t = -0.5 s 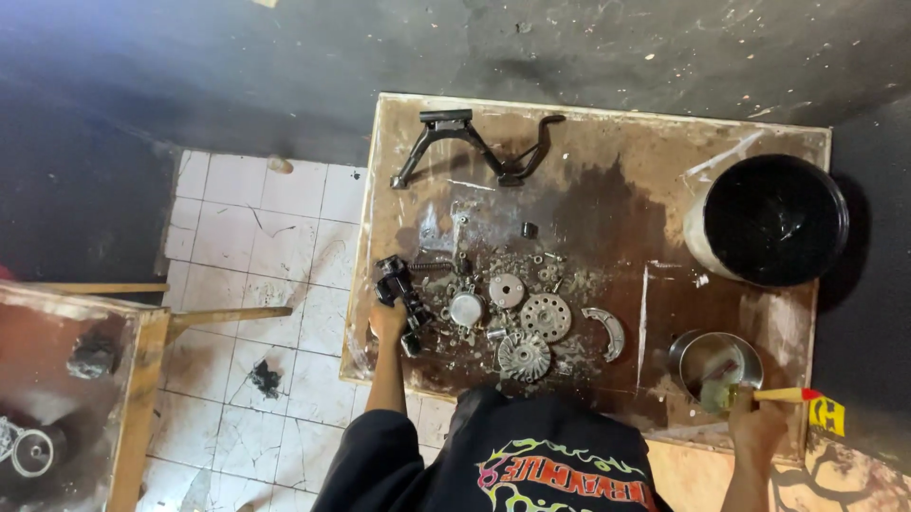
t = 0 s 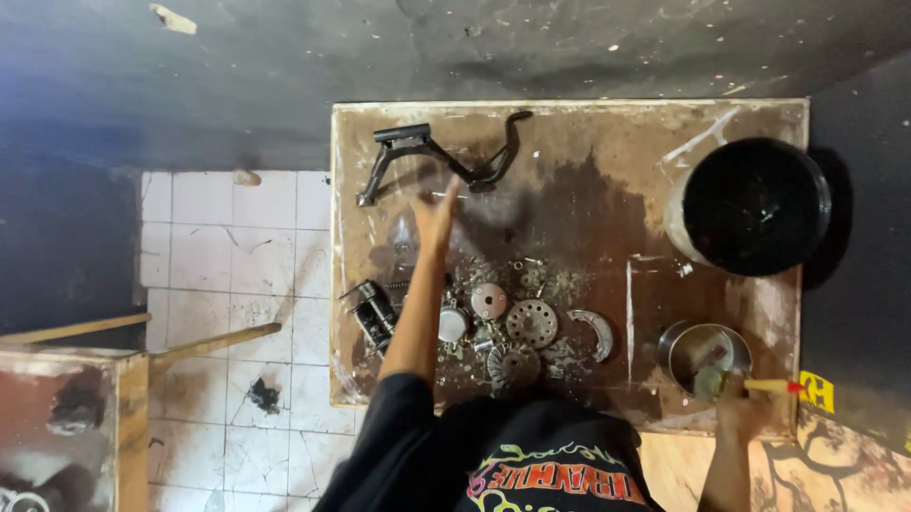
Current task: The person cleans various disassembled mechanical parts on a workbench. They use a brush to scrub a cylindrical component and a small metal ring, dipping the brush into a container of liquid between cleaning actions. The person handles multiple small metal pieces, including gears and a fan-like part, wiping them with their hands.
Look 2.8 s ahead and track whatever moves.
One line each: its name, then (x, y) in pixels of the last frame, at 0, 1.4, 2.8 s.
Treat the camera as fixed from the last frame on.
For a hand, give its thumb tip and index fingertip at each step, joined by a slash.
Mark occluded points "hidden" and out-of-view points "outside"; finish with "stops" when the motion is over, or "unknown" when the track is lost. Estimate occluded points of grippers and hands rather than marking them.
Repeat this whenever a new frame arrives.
black metal motorcycle center stand: (433, 151) (571, 300) (540, 323)
wooden brush with red tip: (749, 384) (827, 439) (544, 470)
left hand: (453, 181)/(421, 187) (539, 348)/(558, 340) (467, 367)/(530, 355)
right hand: (735, 374)/(748, 374) (818, 394)/(842, 393) (507, 443)/(518, 437)

